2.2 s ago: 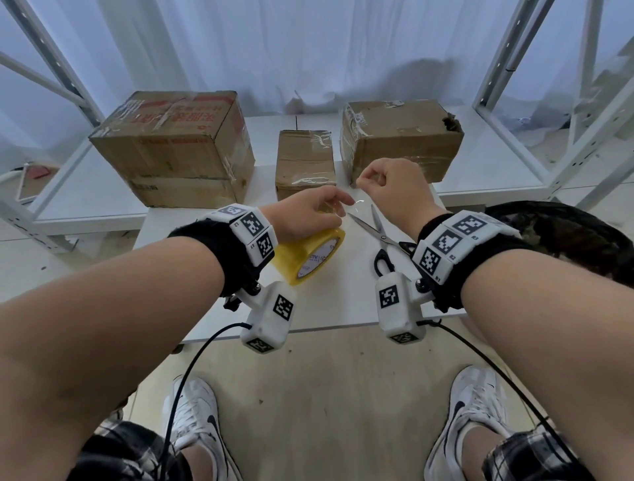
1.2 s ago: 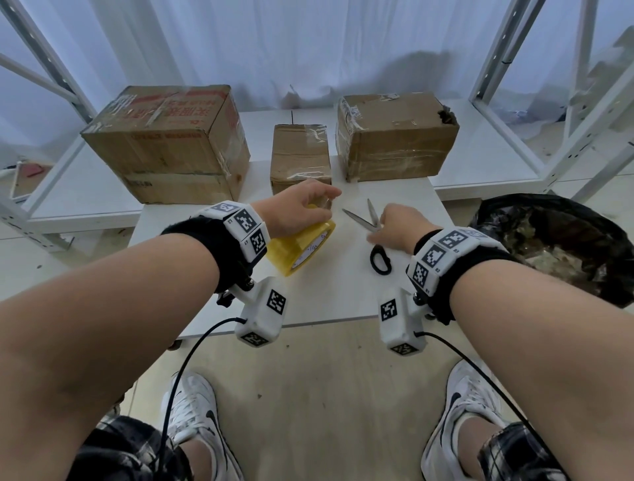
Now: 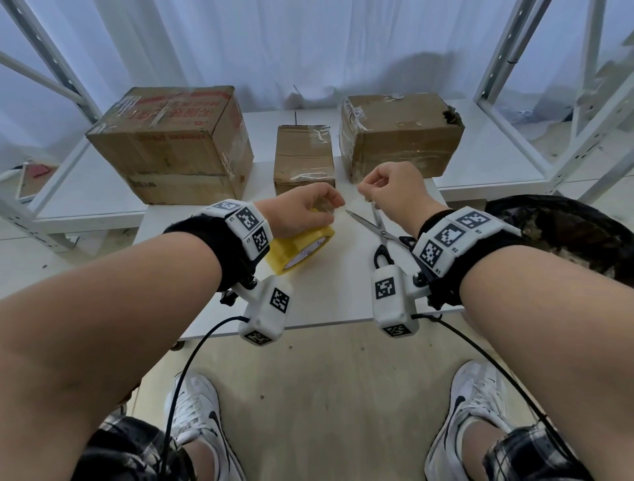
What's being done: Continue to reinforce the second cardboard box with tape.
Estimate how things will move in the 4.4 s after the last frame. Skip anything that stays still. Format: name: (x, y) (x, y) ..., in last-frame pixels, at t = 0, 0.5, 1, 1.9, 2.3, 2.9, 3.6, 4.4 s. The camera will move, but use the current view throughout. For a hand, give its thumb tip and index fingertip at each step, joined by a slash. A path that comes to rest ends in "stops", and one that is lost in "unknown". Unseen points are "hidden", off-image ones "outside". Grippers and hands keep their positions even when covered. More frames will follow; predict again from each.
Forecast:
yellow tape roll: (299, 248) (298, 246) (301, 226) (256, 187) (272, 193) (268, 198) (261, 201) (259, 204)
black-handled scissors: (382, 234) (382, 234) (393, 230) (341, 181) (346, 179) (346, 181) (339, 189) (342, 183)
left hand: (333, 220)/(345, 206) (334, 217)/(349, 198) (336, 190)/(348, 168) (284, 140)/(287, 116) (304, 153)/(309, 128) (302, 161)/(309, 136) (295, 167)/(305, 139) (297, 174)/(302, 141)
right hand: (361, 185)/(363, 190) (385, 237)/(398, 229) (397, 241)/(408, 223) (338, 193)/(341, 201) (334, 192)/(344, 196) (344, 202)/(352, 193) (336, 210)/(347, 200) (337, 208)/(350, 199)

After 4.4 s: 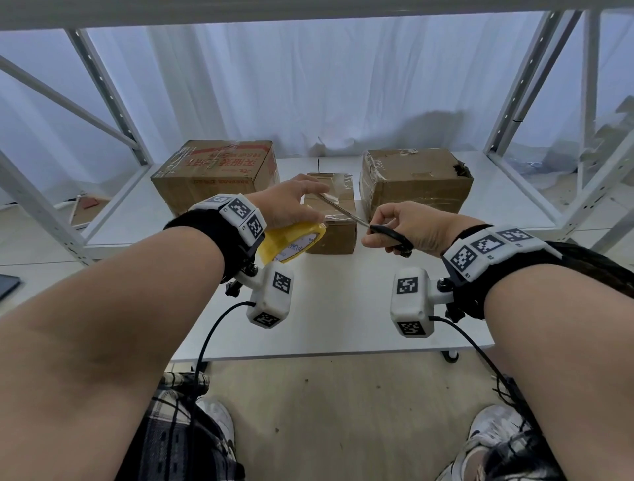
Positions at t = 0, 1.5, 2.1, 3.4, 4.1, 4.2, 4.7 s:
yellow tape roll: (291, 240) (308, 259) (297, 281) (320, 271) stops
black-handled scissors: (366, 225) (387, 260) stops
strip of clear tape: hidden (353, 215) (341, 217) (341, 216) (334, 219) (334, 218) (327, 218)
left hand: (327, 216)/(331, 189) (345, 241)/(357, 213) (325, 275)/(322, 252) (332, 219)/(332, 223) (334, 217)/(320, 212) stops
right hand: (360, 246)/(371, 238) (366, 210)/(372, 213) (354, 215)/(355, 213) (341, 201)/(341, 200) (336, 204)/(337, 204) (336, 204)/(337, 205) (333, 222)/(324, 212)

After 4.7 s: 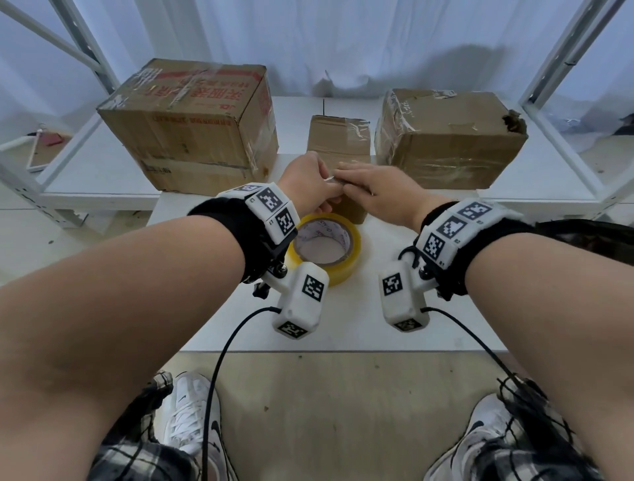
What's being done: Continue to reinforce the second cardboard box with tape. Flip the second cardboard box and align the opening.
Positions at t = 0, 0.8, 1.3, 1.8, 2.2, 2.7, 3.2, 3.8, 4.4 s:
small cardboard box: (339, 161) (339, 161) (342, 162) (362, 161) (355, 151) (355, 160) (349, 129) (338, 156) (345, 176)
left hand: (346, 181)/(329, 174) (344, 174)/(340, 164) (327, 182)/(314, 146) (331, 167)/(341, 146) (303, 128)/(280, 119) (305, 117)/(301, 120) (298, 109)/(278, 117) (309, 168)/(300, 159) (311, 182)/(305, 179)
right hand: (344, 185)/(333, 170) (345, 192)/(340, 164) (361, 180)/(348, 172) (346, 163)/(391, 146) (389, 130)/(384, 148) (414, 107)/(392, 136) (412, 100)/(393, 132) (378, 137)/(387, 167) (335, 181)/(332, 178)

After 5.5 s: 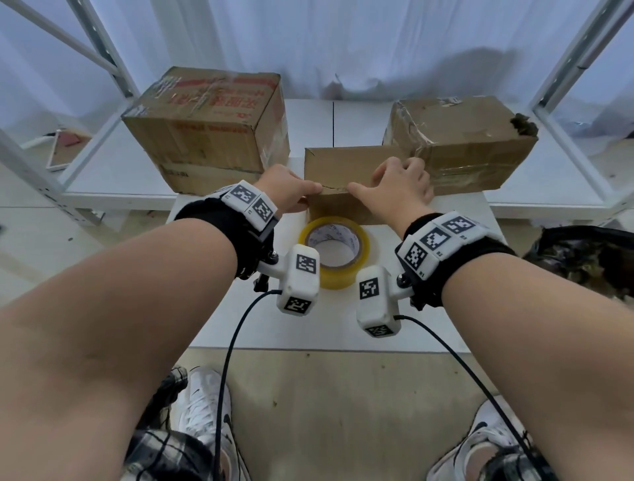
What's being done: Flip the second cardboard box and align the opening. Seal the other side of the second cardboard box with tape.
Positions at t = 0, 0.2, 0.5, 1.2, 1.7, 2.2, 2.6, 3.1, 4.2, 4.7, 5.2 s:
yellow tape roll: (334, 251) (334, 251) (334, 251) (334, 251) (334, 251) (334, 251) (334, 251) (344, 252) (343, 191) (379, 158) (358, 182)
small cardboard box: (352, 182) (351, 182) (349, 183) (352, 184) (348, 184) (343, 181) (345, 188) (377, 274) stops
left hand: (322, 185)/(313, 190) (322, 183)/(313, 187) (321, 183)/(313, 186) (312, 175)/(308, 184) (303, 169)/(298, 177) (303, 169)/(293, 177) (291, 155)/(293, 177) (336, 263)/(335, 253) (370, 121)/(347, 154) (385, 134)/(382, 96) (391, 160)/(381, 134)
right hand: (351, 183)/(373, 179) (355, 179)/(376, 174) (354, 183)/(376, 173) (341, 180)/(377, 166) (348, 179)/(362, 171) (355, 190)/(339, 173) (369, 193)/(356, 157) (377, 223)/(382, 215) (383, 165)/(377, 137) (393, 172)/(390, 153) (378, 159)/(383, 153)

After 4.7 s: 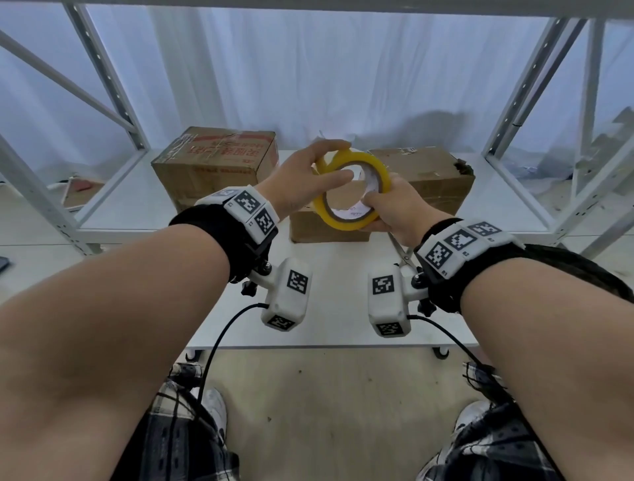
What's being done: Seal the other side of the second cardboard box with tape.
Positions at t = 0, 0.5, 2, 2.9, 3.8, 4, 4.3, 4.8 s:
yellow tape roll: (350, 189) (335, 207) (348, 224) (334, 223) (308, 221) (313, 217) (324, 228) (318, 233)
left hand: (350, 171)/(348, 147) (356, 188)/(348, 172) (341, 181)/(340, 183) (343, 180)/(343, 172) (337, 189)/(334, 160) (336, 187)/(339, 167) (342, 188)/(347, 164) (338, 200)/(339, 172)
right hand: (360, 199)/(358, 186) (348, 190)/(353, 186) (363, 209)/(359, 205) (348, 180)/(350, 186) (352, 159)/(354, 163) (368, 155)/(367, 160) (370, 147)/(376, 160) (353, 163)/(370, 161)

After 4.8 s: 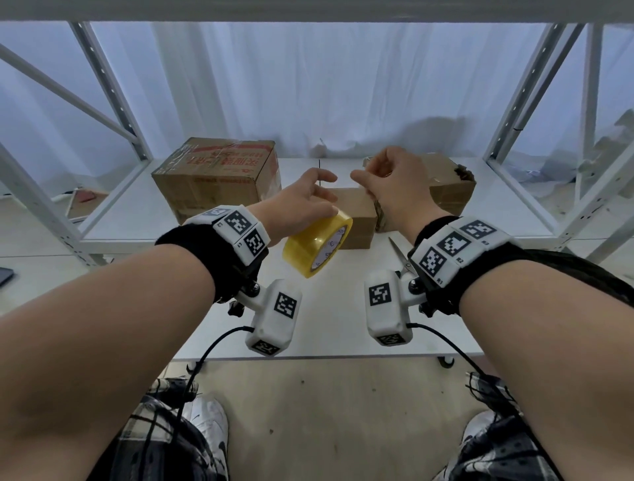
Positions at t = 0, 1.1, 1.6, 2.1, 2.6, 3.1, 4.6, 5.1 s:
yellow tape roll: (317, 242) (308, 236) (320, 240) (317, 255) (330, 231) (319, 254) (317, 270) (318, 270)
left hand: (337, 209)/(337, 180) (329, 202)/(320, 172) (343, 216)/(343, 189) (344, 227)/(342, 195) (344, 216)/(347, 188) (349, 231)/(353, 191) (349, 238)/(357, 220) (346, 234)/(361, 218)
right hand: (350, 171)/(367, 169) (363, 152)/(369, 159) (381, 172)/(384, 181) (376, 163)/(381, 170) (387, 178)/(391, 189) (365, 171)/(371, 175) (365, 187)/(370, 194) (379, 191)/(383, 198)

